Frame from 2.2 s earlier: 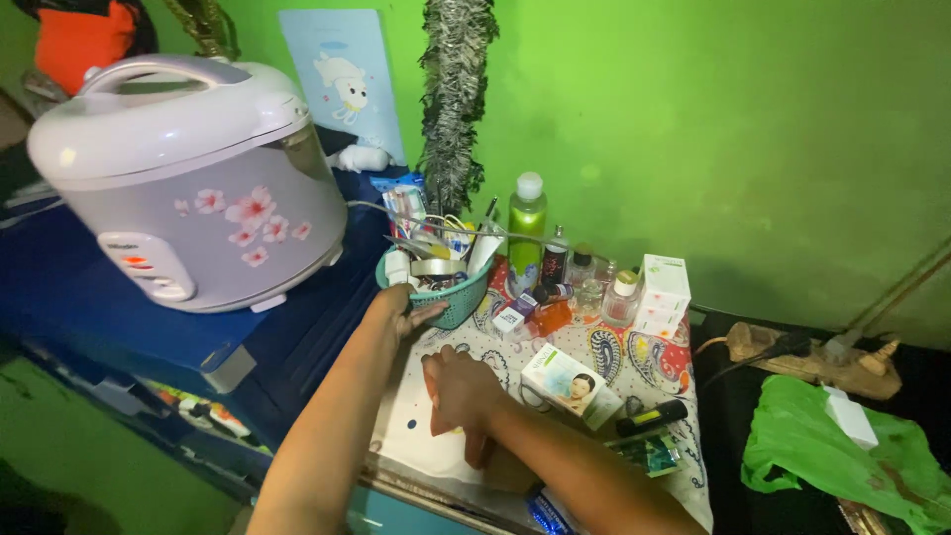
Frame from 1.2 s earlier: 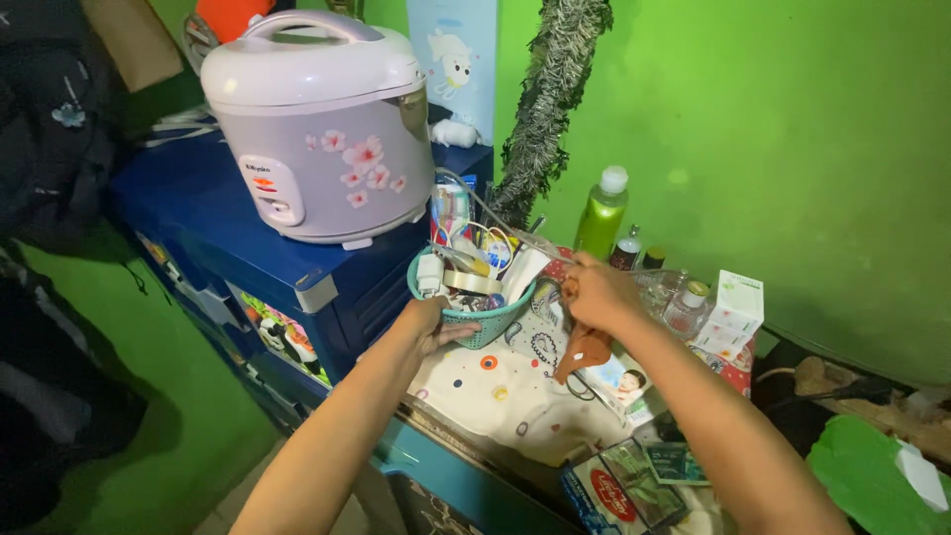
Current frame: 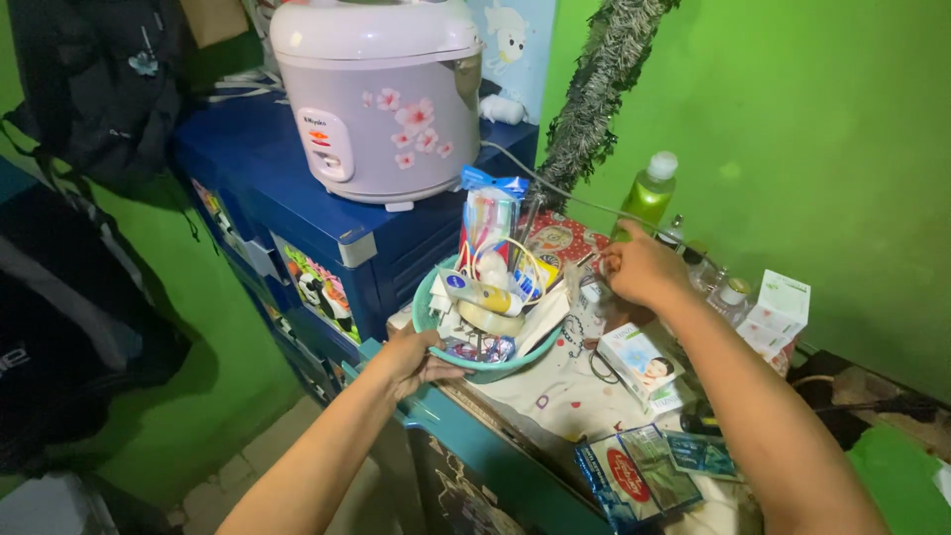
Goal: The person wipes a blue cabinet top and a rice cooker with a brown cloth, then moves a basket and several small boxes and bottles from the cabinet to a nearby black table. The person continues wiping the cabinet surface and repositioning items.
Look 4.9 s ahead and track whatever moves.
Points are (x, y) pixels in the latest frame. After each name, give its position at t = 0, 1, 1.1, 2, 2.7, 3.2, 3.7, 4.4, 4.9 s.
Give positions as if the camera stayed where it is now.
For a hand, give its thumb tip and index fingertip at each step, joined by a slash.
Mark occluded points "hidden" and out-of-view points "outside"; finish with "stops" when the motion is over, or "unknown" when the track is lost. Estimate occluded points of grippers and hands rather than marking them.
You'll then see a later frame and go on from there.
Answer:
teal basket of toiletries: (487, 315) (322, 364) (246, 384) outside outside outside hidden hidden hidden
brown cloth: (624, 309) (461, 425) (402, 431) (253, 520) (287, 514) (286, 496) (410, 483) (714, 495) (649, 418)
strip of blue and red sachets: (632, 479) (632, 479) (632, 479) (632, 479) (632, 479) (632, 479) (632, 479) (632, 479) (722, 498)
grey power cord: (580, 202) (640, 186) stops
left hand: (438, 345)/(433, 321) (307, 389)/(322, 351) (244, 414)/(262, 373) outside outside (214, 517)/(229, 510) (371, 438)/(386, 407) (749, 523)/(729, 433) (658, 434)/(636, 376)
right hand: (615, 267)/(604, 259) (482, 367)/(492, 356) (413, 375)/(417, 362) (234, 498)/(231, 477) (287, 492)/(272, 480) (305, 475)/(285, 462) (437, 471)/(415, 442) (765, 505)/(764, 437) outside/(742, 487)

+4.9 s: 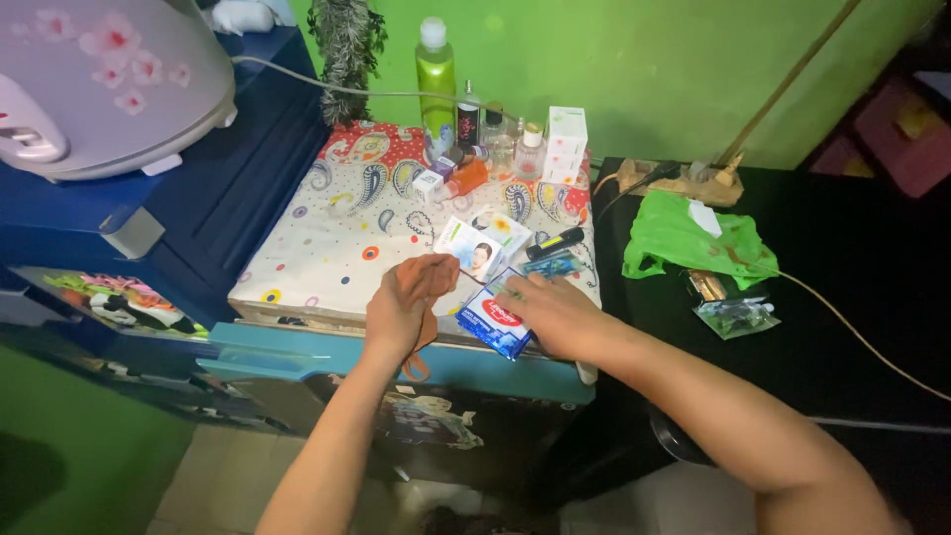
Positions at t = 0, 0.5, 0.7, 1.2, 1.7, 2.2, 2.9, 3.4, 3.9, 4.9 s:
brown cloth: (428, 285) (430, 281) (424, 284) (433, 281) (430, 284) (422, 284) (419, 286) (347, 304) (248, 338) (329, 311)
strip of blue and red sachets: (496, 317) (507, 316) (564, 325) (793, 341) (830, 331) stops
black tube with yellow label: (554, 242) (554, 242) (554, 242) (554, 242) (554, 242) (562, 236) (738, 305) (767, 320) stops
small teal sachet: (551, 266) (551, 266) (551, 266) (551, 266) (551, 266) (533, 268) (727, 319) hidden hidden hidden
pair of soap boxes with a woman's face: (478, 247) (478, 247) (478, 247) (478, 247) (478, 247) (478, 247) (478, 247) (478, 247) (467, 233) (441, 252)
left hand: (435, 294)/(410, 258) (442, 292)/(419, 256) (448, 290)/(421, 256) (426, 296)/(408, 271) (429, 296)/(406, 269) (420, 295)/(402, 271) (423, 293)/(424, 264) (339, 321)/(331, 296) (243, 354)/(230, 331) (322, 327)/(309, 304)
right hand: (538, 325)/(500, 302) (541, 295)/(534, 284) (630, 290)/(617, 272) outside (654, 294)/(641, 276) (554, 270)/(542, 250) (743, 330)/(742, 304) (559, 297)/(565, 242) (454, 249)/(487, 213) (440, 278)/(446, 230)

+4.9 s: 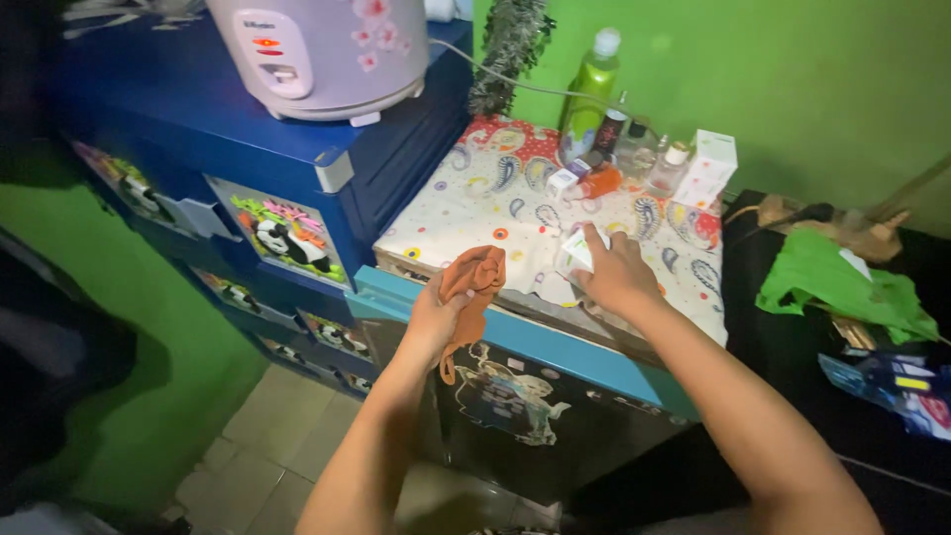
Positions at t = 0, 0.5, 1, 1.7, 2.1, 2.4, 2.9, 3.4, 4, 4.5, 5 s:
brown cloth: (474, 282) (529, 282) (594, 296) (567, 248) (564, 250) (564, 250) (565, 249) (564, 248) (561, 248) (567, 251) (568, 254)
pair of soap boxes with a woman's face: (582, 250) (750, 290) (826, 344) (825, 353) stops
stack of white soap boxes: (706, 169) (706, 169) (706, 169) (706, 169) (700, 168) (706, 166) (703, 167) (707, 167) (764, 140) (877, 284) (893, 311)
left hand: (470, 295)/(455, 272) (530, 291)/(524, 268) (592, 311)/(582, 285) (568, 257)/(540, 224) (549, 260)/(544, 227) (552, 260)/(544, 230) (552, 260)/(544, 231) (550, 258)/(543, 229) (551, 259)/(540, 229) (555, 260)/(549, 229) (556, 266)/(551, 232)
right hand: (578, 273)/(590, 230) (743, 281)/(762, 259) (840, 321)/(866, 334) (732, 234)/(757, 212) (708, 210)/(733, 166) (695, 201)/(734, 149) (684, 195)/(736, 149) (693, 193)/(746, 156) (748, 180)/(826, 129) (852, 335)/outside (787, 349)/(876, 310)

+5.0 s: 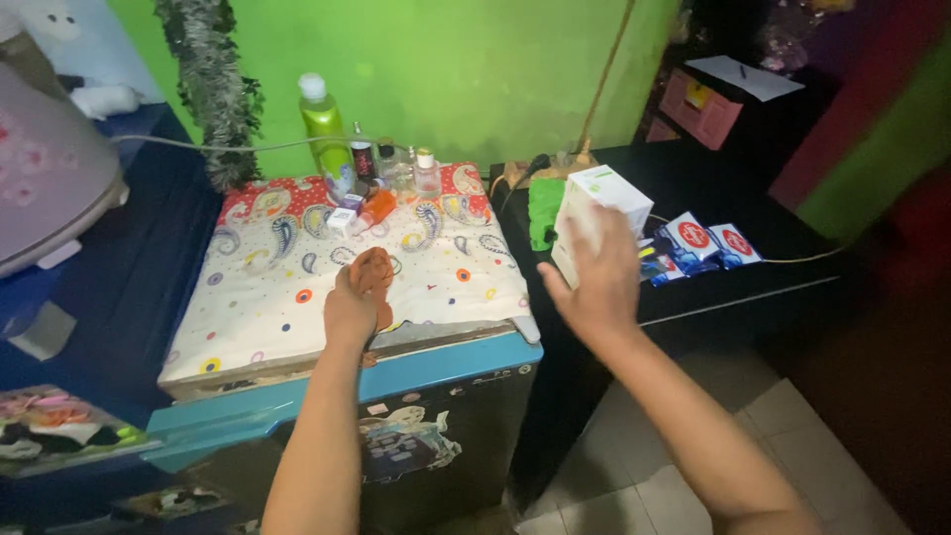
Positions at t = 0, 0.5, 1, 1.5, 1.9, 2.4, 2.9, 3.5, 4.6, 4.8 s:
small purple and white box: (345, 217) (345, 217) (345, 217) (330, 209) (328, 211) (322, 210) (391, 250) (624, 278) (671, 241) (671, 243)
orange spray bottle: (377, 208) (377, 208) (373, 199) (360, 189) (364, 185) (368, 180) (469, 240) (715, 245) stops
small bottle with black cap: hidden hidden hidden hidden hidden (359, 203) (444, 256) (694, 253) (705, 231) (702, 231)
left hand: (368, 294)/(349, 268) (369, 298)/(344, 275) (360, 294)/(335, 276) (341, 224)/(311, 217) (336, 227)/(311, 224) (333, 232)/(308, 224) (402, 276)/(383, 253) (634, 309)/(617, 277) (684, 270)/(657, 223) (687, 276)/(659, 226)
right hand: (543, 269)/(566, 216) (418, 271)/(408, 241) (365, 226)/(350, 215) (362, 192)/(359, 176) (354, 190)/(347, 181) (357, 187)/(368, 174) (446, 251)/(453, 226) (696, 250)/(704, 228) (704, 220)/(723, 194) (709, 221)/(725, 197)

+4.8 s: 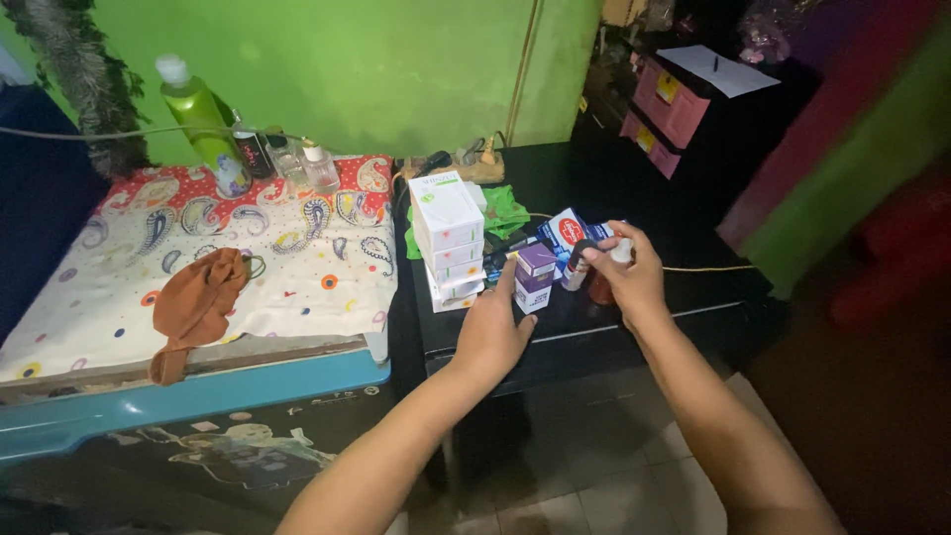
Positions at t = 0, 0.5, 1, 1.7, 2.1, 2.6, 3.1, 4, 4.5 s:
round clear bottle with white and gold cap: (319, 169) (319, 169) (319, 169) (319, 169) (319, 169) (311, 163) (313, 173) (421, 256) (518, 332)
small clear glass bottle: (294, 171) (294, 171) (294, 171) (294, 171) (294, 171) (291, 175) (293, 183) (257, 320) (453, 331)
left hand: (530, 323)/(507, 261) (513, 345)/(497, 278) (384, 376)/(385, 343) (136, 382)/(141, 355) (151, 330)/(143, 319) (159, 310)/(149, 308) (174, 315)/(152, 302) (255, 347)/(239, 288) (457, 366)/(445, 324)
right hand: (584, 254)/(609, 226) (578, 256)/(634, 209) (387, 331)/(389, 294) (276, 279)/(275, 250) (271, 202)/(278, 170) (272, 179)/(282, 154) (278, 177)/(296, 173) (220, 332)/(237, 296) (452, 318)/(474, 261)

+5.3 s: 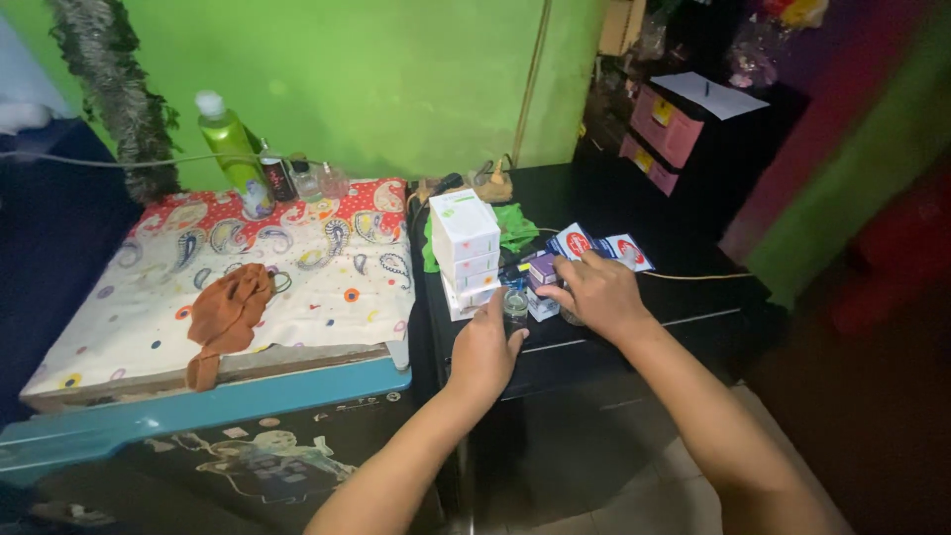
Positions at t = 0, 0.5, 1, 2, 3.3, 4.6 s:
grey power cord: (163, 163) (163, 163) (163, 163) (163, 163) (146, 103) (118, 169)
left hand: (523, 336)/(502, 290) (492, 341)/(477, 300) (274, 364)/(268, 334) (140, 260)/(149, 248) (168, 158)/(167, 143) (220, 159)/(166, 126)
right hand: (541, 291)/(559, 262) (527, 294)/(546, 254) (305, 355)/(301, 325) (277, 218)/(280, 213) (245, 109)/(226, 98) (272, 181)/(274, 166)

